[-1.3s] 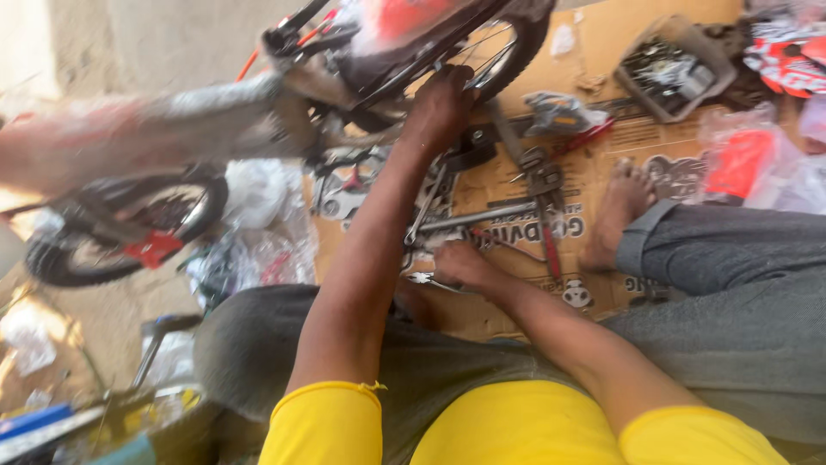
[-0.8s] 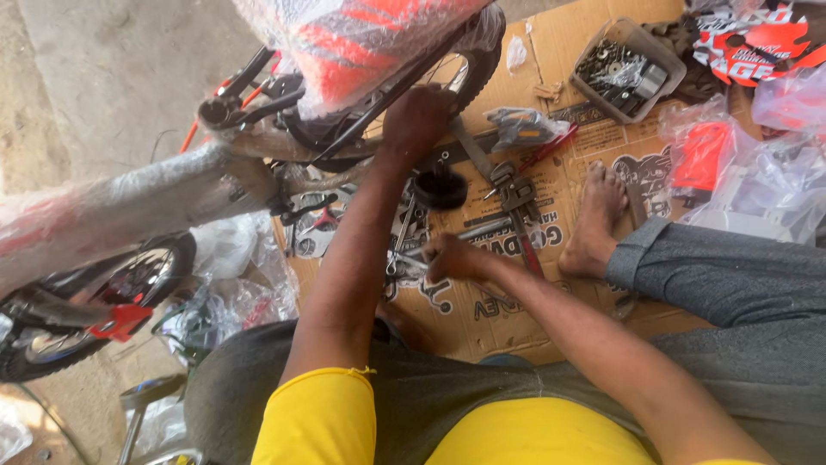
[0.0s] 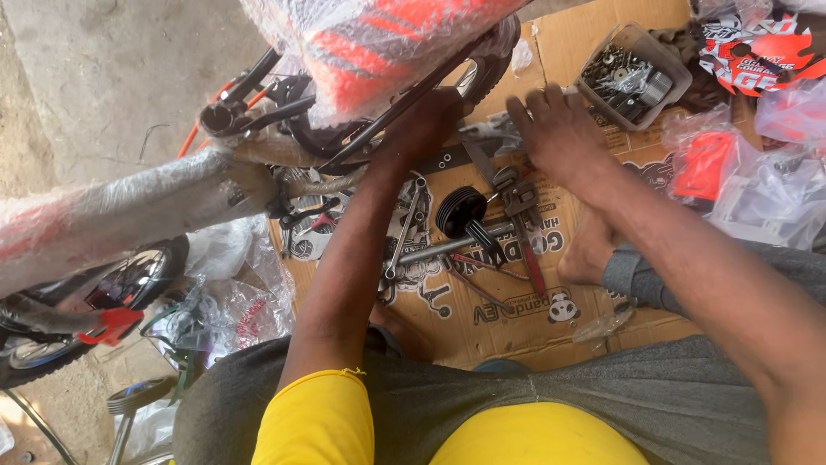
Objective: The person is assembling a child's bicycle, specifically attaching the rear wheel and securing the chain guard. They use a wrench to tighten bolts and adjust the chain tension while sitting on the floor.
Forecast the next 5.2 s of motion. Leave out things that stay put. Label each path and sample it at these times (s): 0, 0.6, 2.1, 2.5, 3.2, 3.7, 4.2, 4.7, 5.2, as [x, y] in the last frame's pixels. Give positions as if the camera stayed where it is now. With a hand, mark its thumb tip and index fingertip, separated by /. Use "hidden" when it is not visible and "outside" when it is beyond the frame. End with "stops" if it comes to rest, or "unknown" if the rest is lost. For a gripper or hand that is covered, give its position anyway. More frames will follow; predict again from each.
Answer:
black training wheel with bracket: [463, 216] [463, 216] [463, 216] [463, 216] [487, 229] [465, 221] [447, 188] stops
left hand: [467, 106]/[456, 111] [470, 103]/[457, 112] [474, 103]/[455, 116] [458, 104]/[443, 106] [404, 148]/[413, 125] [408, 149]/[413, 121] [413, 147]/[416, 135] [417, 139]/[418, 132] [419, 143]/[418, 131]
right hand: [531, 135]/[518, 104] [516, 113]/[506, 87] [490, 142]/[502, 140] [495, 171]/[504, 134] [462, 219]/[442, 203] [422, 160]/[420, 164] [430, 138]/[436, 129] [451, 100]/[455, 92] [443, 110]/[445, 109]

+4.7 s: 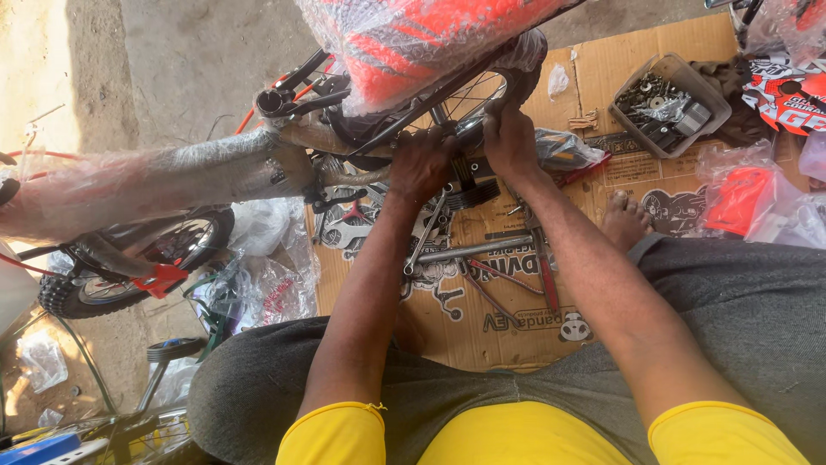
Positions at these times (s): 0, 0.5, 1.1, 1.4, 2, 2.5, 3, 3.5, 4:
black metal support strut: [423, 107] [423, 107] [423, 107] [423, 107] [438, 98] [478, 87] [483, 85] [481, 85] [492, 71]
left hand: [449, 147]/[451, 141] [451, 150]/[451, 139] [457, 151]/[464, 138] [456, 147]/[455, 138] [421, 141]/[402, 114] [453, 143]/[445, 141] [464, 131]/[457, 143] [467, 136]/[460, 135] [465, 134]/[455, 133]
right hand: [485, 113]/[490, 106] [477, 121]/[479, 121] [476, 123]/[477, 121] [474, 117]/[475, 117] [471, 113]/[476, 117] [467, 116]/[475, 119] [473, 109]/[475, 118] [470, 115]/[474, 119] [478, 100]/[485, 89]

